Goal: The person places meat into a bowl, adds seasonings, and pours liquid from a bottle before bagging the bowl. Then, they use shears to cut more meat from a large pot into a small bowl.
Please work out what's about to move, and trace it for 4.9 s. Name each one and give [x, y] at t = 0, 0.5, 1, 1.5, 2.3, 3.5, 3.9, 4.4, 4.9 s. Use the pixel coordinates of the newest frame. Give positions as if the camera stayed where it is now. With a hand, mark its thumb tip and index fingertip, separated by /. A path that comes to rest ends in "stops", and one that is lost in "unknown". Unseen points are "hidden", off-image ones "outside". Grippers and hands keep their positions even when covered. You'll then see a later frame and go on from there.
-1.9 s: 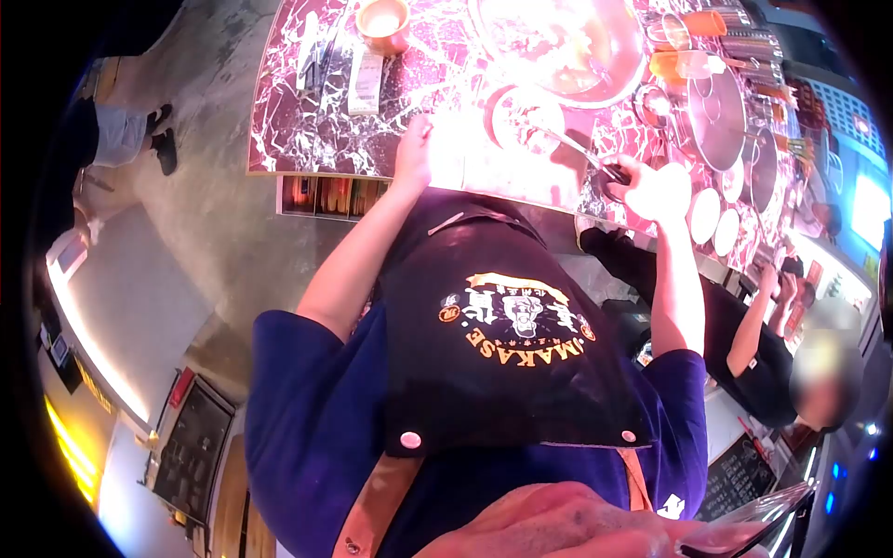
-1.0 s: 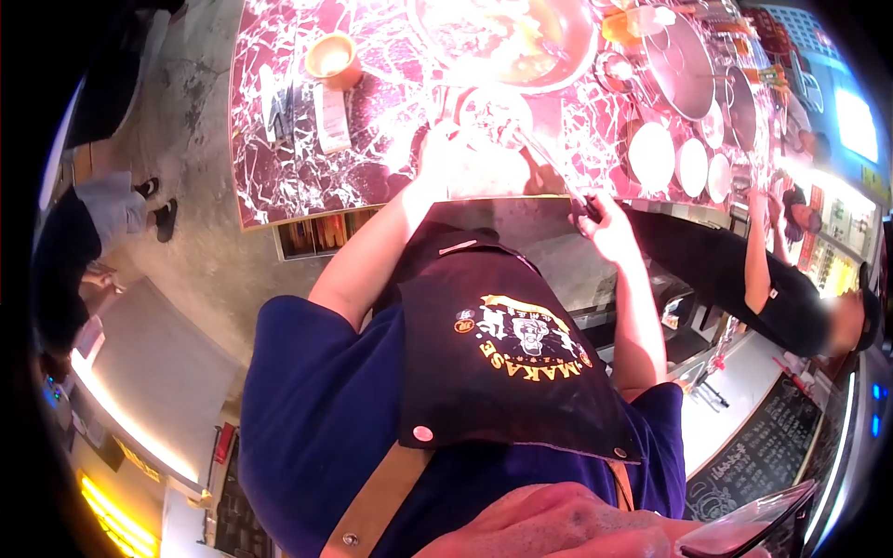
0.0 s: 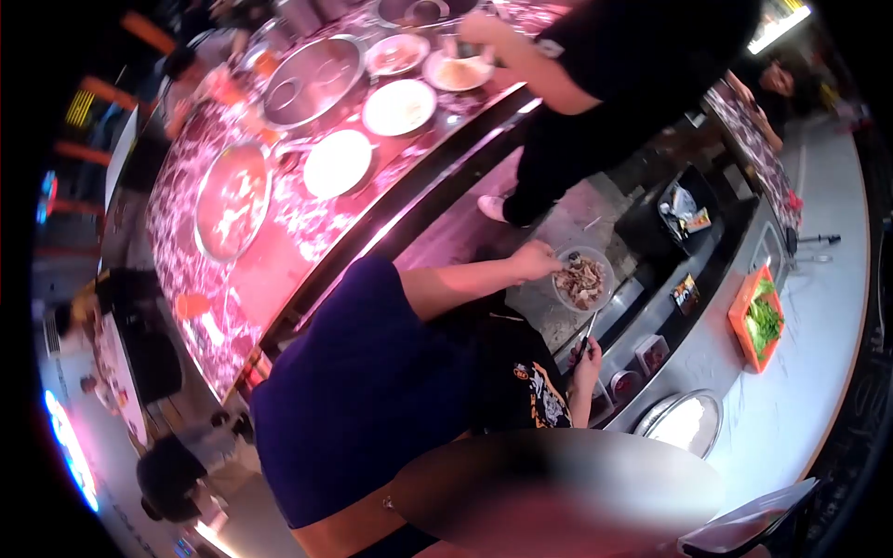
clear plastic bowl of meat: [582, 279] [697, 182] [648, 85] [555, 31] stops
black-handled kitchen shears: [586, 336] [672, 245] [679, 114] [603, 12] outside outside outside outside [572, 3]
thin metal skewer: hidden hidden [620, 69] [542, 35] hidden outside outside [538, 2] [568, 33]
left hand: [559, 269]/[550, 270] [681, 175]/[675, 178] [633, 91]/[634, 95] [555, 37]/[554, 43] [516, 10]/[513, 12] [534, 2]/[533, 3] [533, 1]/[530, 1] [541, 4]/[537, 3] [565, 36]/[559, 35]
right hand: [578, 345]/[587, 336] [669, 254]/[670, 249] [689, 131]/[684, 121] [616, 24]/[610, 18] outside [576, 3]/outside outside outside outside

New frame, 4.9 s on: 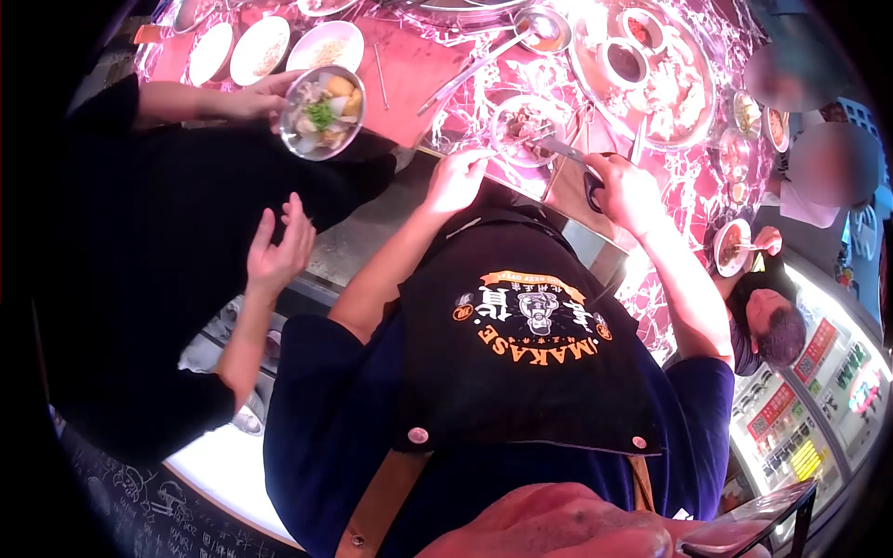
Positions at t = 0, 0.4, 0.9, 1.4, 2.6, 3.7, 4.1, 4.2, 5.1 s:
clear plastic bowl of meat: [527, 131] [527, 131] [527, 131] [527, 131] [527, 131] [527, 131] [517, 136] [515, 135] [276, 271]
black-handled kitchen shears: [575, 156] [578, 177] [584, 182] [583, 179] [572, 168] [574, 182] [577, 188] [580, 187] [319, 217]
thin metal skewer: [502, 165] [499, 164] [492, 150] hidden hidden hidden hidden hidden [253, 279]
left hand: [484, 161]/[490, 151] [476, 158]/[485, 149] [475, 150]/[484, 142] [475, 147]/[484, 143] [472, 138]/[484, 143] [474, 147]/[478, 150] [488, 133]/[490, 133] [490, 137]/[489, 136] [278, 295]/[283, 296]
right hand: [603, 189]/[592, 159] [605, 224]/[602, 189] [601, 215]/[603, 194] [601, 208]/[601, 190] [589, 218]/[597, 184] [579, 221]/[589, 195] [574, 214]/[575, 187] [580, 212]/[578, 184] [335, 219]/[328, 207]

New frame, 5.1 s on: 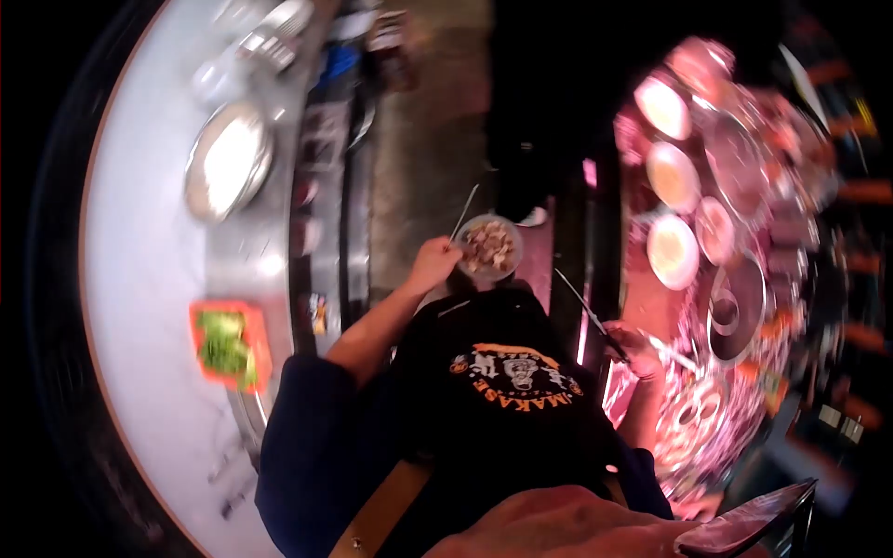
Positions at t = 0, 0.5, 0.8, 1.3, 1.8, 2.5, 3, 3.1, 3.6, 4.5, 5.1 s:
clear plastic bowl of meat: [488, 247] [371, 114] [384, 44] outside outside [628, 49] [634, 29] stops
black-handled kitchen shears: [596, 319] [429, 104] [425, 58] [490, 6] [563, 4] outside [681, 62] [692, 65] [687, 62] [691, 72] [690, 58]
thin metal skewer: [465, 212] [339, 113] [356, 43] outside outside [631, 37] [639, 22] [644, 23] [633, 20] stops
left hand: [459, 254]/[454, 257] [355, 141]/[357, 148] [365, 63]/[366, 69] outside/[456, 1] outside [617, 34]/[614, 41] [624, 16]/[620, 17] stops
right hand: [612, 347]/[607, 327] [444, 125]/[441, 116] [435, 71]/[434, 61] [486, 15]/[495, 11] [536, 7]/[551, 10] outside/[605, 1] [673, 57]/[680, 66] [686, 62]/[693, 72] [688, 64]/[695, 72] [689, 73]/[694, 75] [690, 62]/[695, 62]

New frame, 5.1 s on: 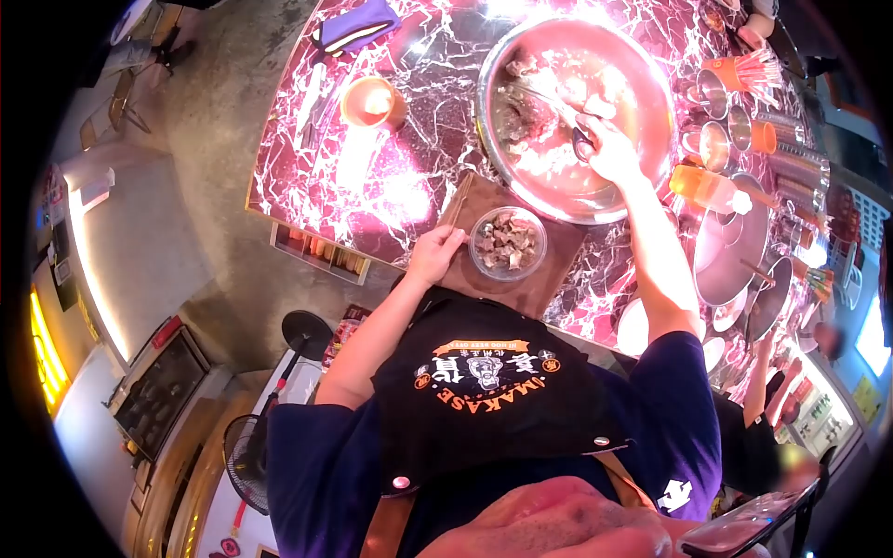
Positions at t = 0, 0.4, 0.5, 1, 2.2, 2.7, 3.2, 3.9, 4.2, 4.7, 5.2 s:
black-handled kitchen shears: [571, 123] [591, 92] [589, 100] [567, 117] [605, 203] [615, 239] [601, 205] [594, 234] [593, 278] [600, 210] [608, 221]
left hand: [460, 233]/[465, 239] [459, 233]/[465, 239] [458, 234]/[465, 240] [459, 234]/[466, 239] [474, 246]/[468, 246] [462, 230]/[465, 240] stops
right hand: [586, 144]/[583, 117] [595, 110]/[603, 93] [593, 113]/[599, 97] [585, 142]/[584, 116] [609, 226]/[609, 199] [625, 274]/[630, 249] [622, 233]/[615, 210] [609, 270]/[602, 245] [610, 309]/[605, 284] [614, 226]/[621, 220] [620, 247]/[620, 229]

